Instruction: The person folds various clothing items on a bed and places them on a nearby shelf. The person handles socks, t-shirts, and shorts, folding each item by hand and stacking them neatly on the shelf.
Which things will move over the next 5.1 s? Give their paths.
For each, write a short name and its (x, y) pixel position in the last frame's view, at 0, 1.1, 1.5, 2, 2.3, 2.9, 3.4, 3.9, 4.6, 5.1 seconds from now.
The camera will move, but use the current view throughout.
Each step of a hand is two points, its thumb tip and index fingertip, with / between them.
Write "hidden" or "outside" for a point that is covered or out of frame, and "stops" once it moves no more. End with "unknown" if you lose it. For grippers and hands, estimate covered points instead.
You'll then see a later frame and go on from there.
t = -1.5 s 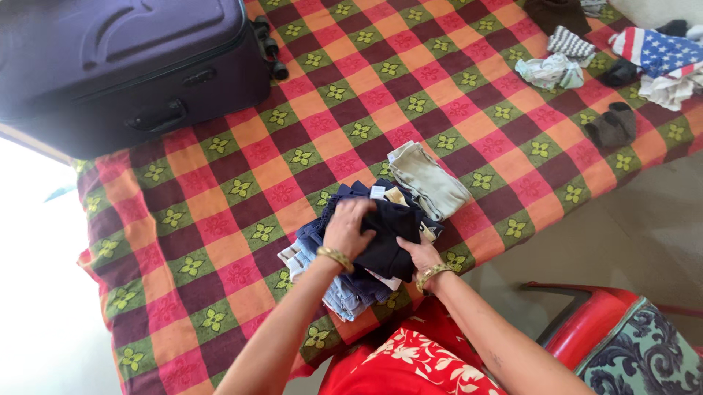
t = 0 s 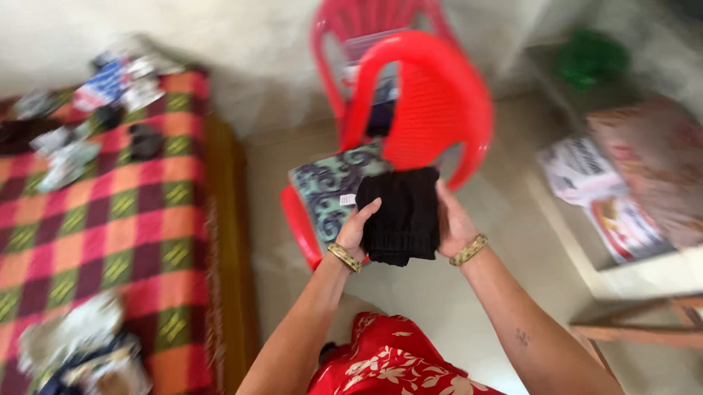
black folded shorts: (400, 215) (647, 125) outside outside outside outside outside outside stops
left hand: (377, 203)/(378, 202) (606, 131)/(639, 119) (697, 121)/outside outside outside outside outside outside outside outside
right hand: (439, 182)/(408, 180) (639, 155)/(679, 119) (698, 141)/outside outside outside outside outside outside outside outside

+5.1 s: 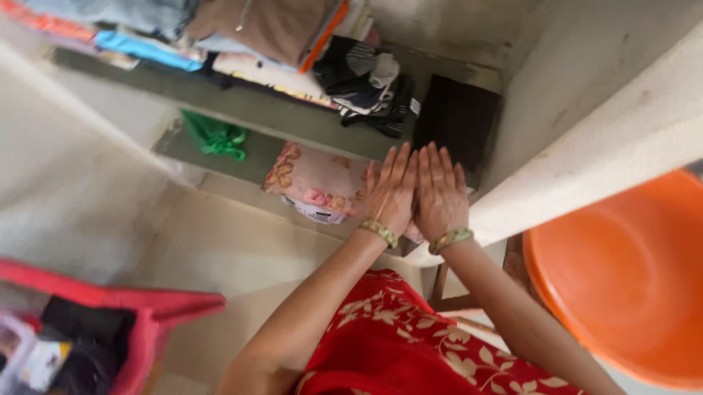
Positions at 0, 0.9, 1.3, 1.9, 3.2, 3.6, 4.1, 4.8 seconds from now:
left hand: (413, 187)/(413, 151) outside outside unknown
right hand: (421, 190)/(426, 149) outside outside unknown

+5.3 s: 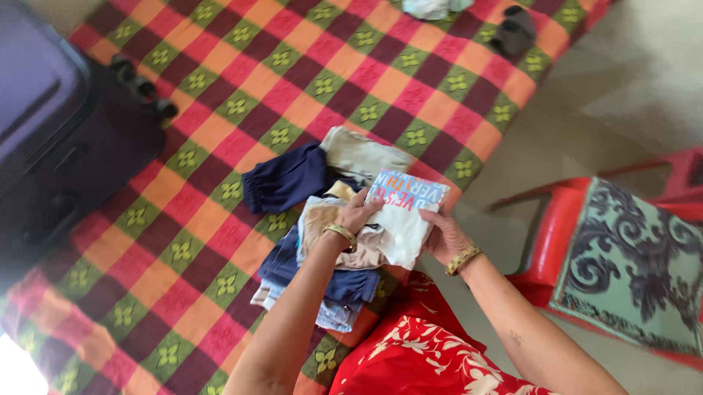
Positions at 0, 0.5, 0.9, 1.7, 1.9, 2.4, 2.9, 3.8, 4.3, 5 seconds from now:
white t-shirt with colorful lettering: (404, 214) (550, 256) outside outside outside outside outside outside outside outside
left hand: (382, 202)/(383, 195) (514, 239)/(547, 219) (660, 315)/outside outside outside outside outside outside outside outside
right hand: (424, 210)/(416, 192) (545, 275)/(582, 242) (700, 373)/outside outside outside outside outside outside outside outside

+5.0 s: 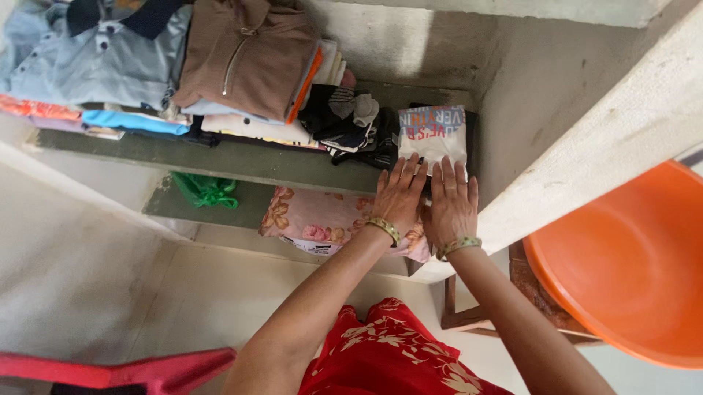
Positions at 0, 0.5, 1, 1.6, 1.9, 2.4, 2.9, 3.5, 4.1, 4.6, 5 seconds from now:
left hand: (420, 200)/(424, 163) (394, 258)/(385, 223) outside outside unknown
right hand: (423, 204)/(438, 164) (405, 258)/(394, 220) outside outside unknown

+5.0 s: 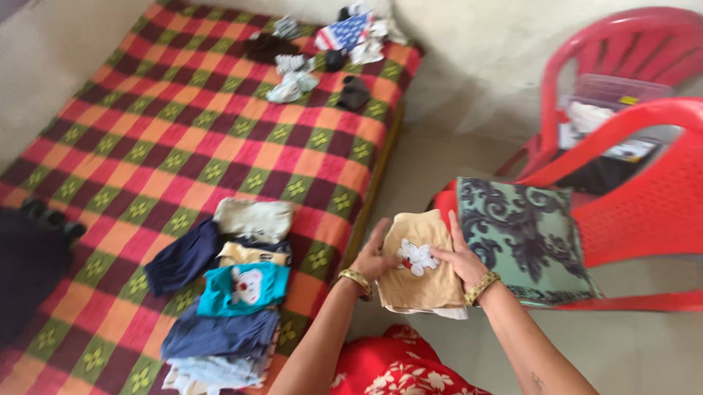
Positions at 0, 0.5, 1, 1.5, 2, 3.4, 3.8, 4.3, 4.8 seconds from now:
tan garment with white cartoon patch: (420, 262) (569, 272) outside outside outside outside outside outside outside
left hand: (403, 260)/(391, 221) (532, 265)/(557, 236) (685, 280)/outside outside outside outside outside outside outside
right hand: (431, 253)/(446, 213) (571, 274)/(590, 247) outside outside outside outside outside outside outside

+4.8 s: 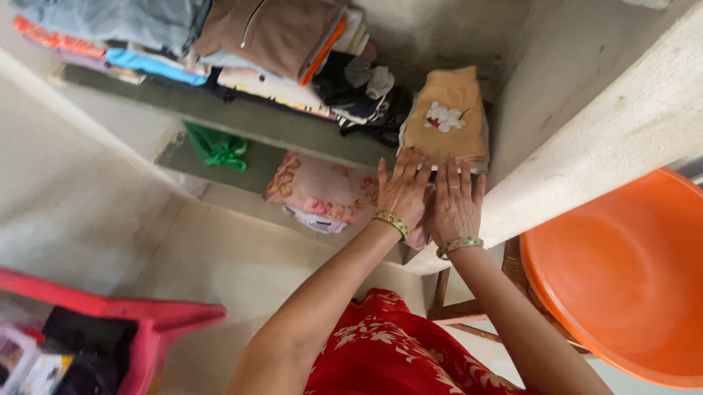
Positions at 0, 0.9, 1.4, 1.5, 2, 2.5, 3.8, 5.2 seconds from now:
left hand: (424, 186)/(428, 156) outside outside outside unknown
right hand: (434, 196)/(443, 161) outside outside outside unknown

